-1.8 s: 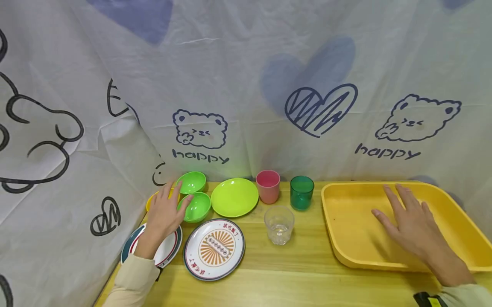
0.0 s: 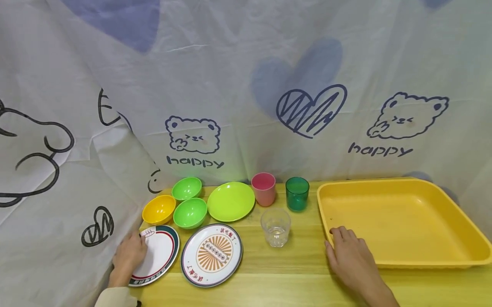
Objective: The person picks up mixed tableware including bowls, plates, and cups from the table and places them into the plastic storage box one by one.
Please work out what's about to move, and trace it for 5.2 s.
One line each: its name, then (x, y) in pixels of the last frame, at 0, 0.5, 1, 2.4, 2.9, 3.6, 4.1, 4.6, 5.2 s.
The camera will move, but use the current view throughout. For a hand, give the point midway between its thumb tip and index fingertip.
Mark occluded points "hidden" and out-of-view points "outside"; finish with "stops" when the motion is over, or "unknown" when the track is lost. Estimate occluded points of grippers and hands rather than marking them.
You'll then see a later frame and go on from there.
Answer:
white plate with teal and red rim: (151, 255) (151, 255) (151, 255) (155, 228) (166, 218) (190, 207) (205, 204) (218, 203) (240, 201)
left hand: (144, 230) (139, 235) (132, 235) (130, 220) (142, 213) (166, 202) (181, 198) (191, 195) (212, 192)
right hand: (322, 233) (323, 238) (324, 239) (324, 243) stops

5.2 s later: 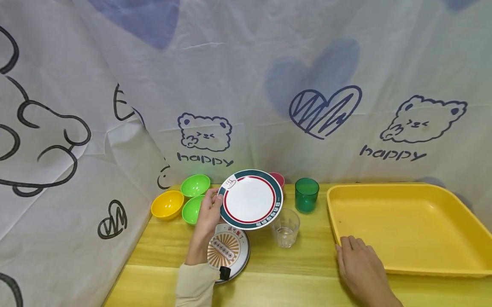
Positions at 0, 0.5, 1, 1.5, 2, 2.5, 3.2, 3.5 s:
white plate with teal and red rim: (250, 200) (267, 199) (278, 202) (286, 202) (300, 209) (306, 210) (341, 207) (371, 208)
left hand: (221, 190) (238, 189) (247, 191) (254, 190) (268, 193) (274, 196) (236, 210) (204, 216)
right hand: (333, 246) (333, 245) (333, 245) (331, 223) (323, 198) (328, 199) (363, 194) (395, 196)

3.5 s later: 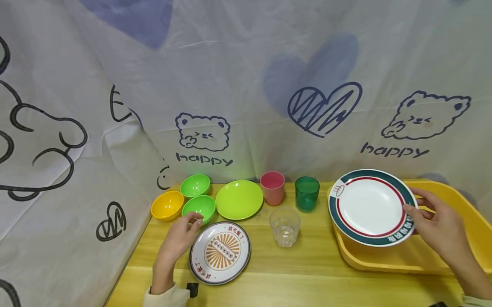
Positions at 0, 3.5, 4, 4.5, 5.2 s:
white plate with teal and red rim: (373, 207) hidden hidden (426, 234) (426, 234)
white plate with orange sunburst: (220, 252) (211, 250) (208, 227) (208, 205) (213, 193)
left hand: (204, 217) (192, 230) (186, 216) (185, 204) (191, 195)

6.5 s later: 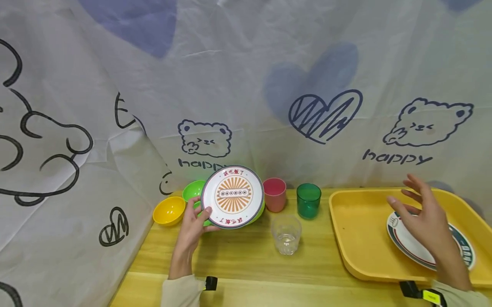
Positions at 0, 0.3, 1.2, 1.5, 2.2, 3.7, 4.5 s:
white plate with orange sunburst: (232, 197) (236, 197) (246, 199) (251, 201) (260, 205) (287, 215) (294, 212)
left hand: (208, 199) (211, 199) (219, 200) (224, 200) (232, 202) (256, 207) (253, 207)
right hand: (389, 183) (377, 182) (345, 186) (340, 189) (320, 196) (309, 204) (317, 200)

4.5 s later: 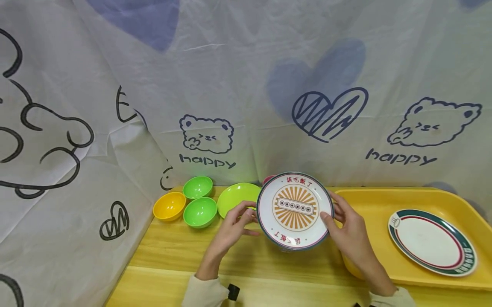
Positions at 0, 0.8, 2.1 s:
white plate with orange sunburst: (295, 211) (347, 206) (430, 234)
left hand: (254, 205) (239, 202) (237, 188)
right hand: (319, 199) (370, 193) (455, 206)

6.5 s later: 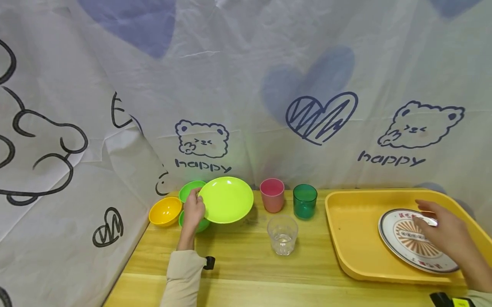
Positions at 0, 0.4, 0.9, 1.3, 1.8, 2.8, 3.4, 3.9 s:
lime green plate: (226, 200) (228, 202) (234, 203) (236, 203) (244, 204) (262, 212) (272, 217) (285, 222)
left hand: (201, 189) (204, 191) (209, 191) (210, 191) (217, 191) (235, 195) (245, 197) (256, 200)
right hand: (407, 206) (398, 200) (384, 191) (378, 186) (358, 190) (324, 199) (314, 203) (306, 207)

